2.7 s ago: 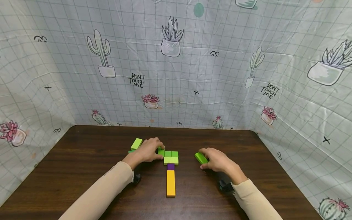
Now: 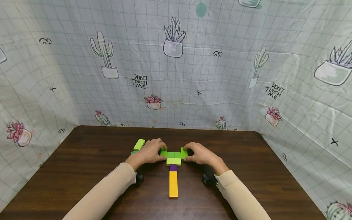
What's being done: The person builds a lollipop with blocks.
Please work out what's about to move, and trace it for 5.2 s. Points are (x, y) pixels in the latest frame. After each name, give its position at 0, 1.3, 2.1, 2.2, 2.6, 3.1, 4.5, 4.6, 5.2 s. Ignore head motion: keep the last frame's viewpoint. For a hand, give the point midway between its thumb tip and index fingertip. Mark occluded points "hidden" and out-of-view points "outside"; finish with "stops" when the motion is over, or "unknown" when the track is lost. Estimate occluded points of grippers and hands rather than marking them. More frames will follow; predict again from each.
teal-green cube block: (134, 153) (134, 153) (134, 153) (135, 154) (135, 154) (135, 156) (138, 160) stops
left hand: (168, 153) (168, 154) (151, 150) (147, 151) (141, 154) (140, 156) (142, 160) stops

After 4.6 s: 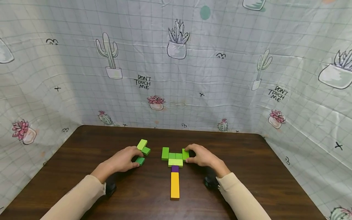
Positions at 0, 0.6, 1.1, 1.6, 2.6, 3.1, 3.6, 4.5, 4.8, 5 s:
teal-green cube block: (140, 161) (142, 161) (152, 158) (166, 152) (179, 149) stops
left hand: (144, 160) (145, 160) (156, 157) (170, 152) (182, 149) stops

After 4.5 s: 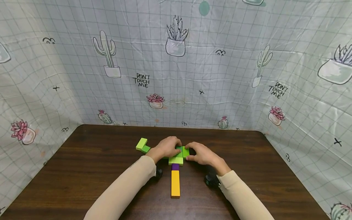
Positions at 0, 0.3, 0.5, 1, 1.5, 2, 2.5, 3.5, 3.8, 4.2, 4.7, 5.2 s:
green cube block: (146, 149) (146, 149) (146, 149) (146, 149) (146, 149) (146, 149) (146, 151) (151, 155) (150, 157) (150, 157) (154, 154) (162, 150)
left hand: (183, 148) (183, 148) (183, 148) (177, 145) (162, 147) (152, 149) (151, 150) (155, 156) (154, 156) (155, 156) (158, 153) (165, 148)

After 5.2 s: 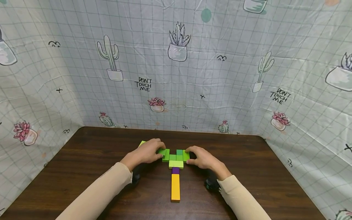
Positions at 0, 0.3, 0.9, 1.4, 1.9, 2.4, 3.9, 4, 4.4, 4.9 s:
green cube block: (162, 153) (167, 150) (172, 150) stops
pale lime rectangular block: (142, 144) (142, 144) (142, 144) (142, 144) (142, 144) (142, 144) (142, 147) (142, 148) (147, 145) (159, 145)
left hand: (166, 152) (171, 150) (176, 149) (176, 150) (176, 151) (175, 150) (146, 148) (145, 148) (150, 145) (160, 144)

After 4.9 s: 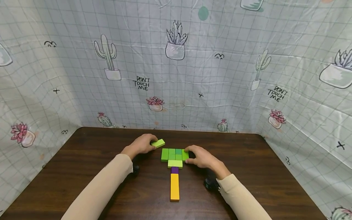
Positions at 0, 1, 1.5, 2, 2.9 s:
pale lime rectangular block: (158, 144) (171, 144) (175, 146) stops
left hand: (159, 143) (170, 143) (174, 144) stops

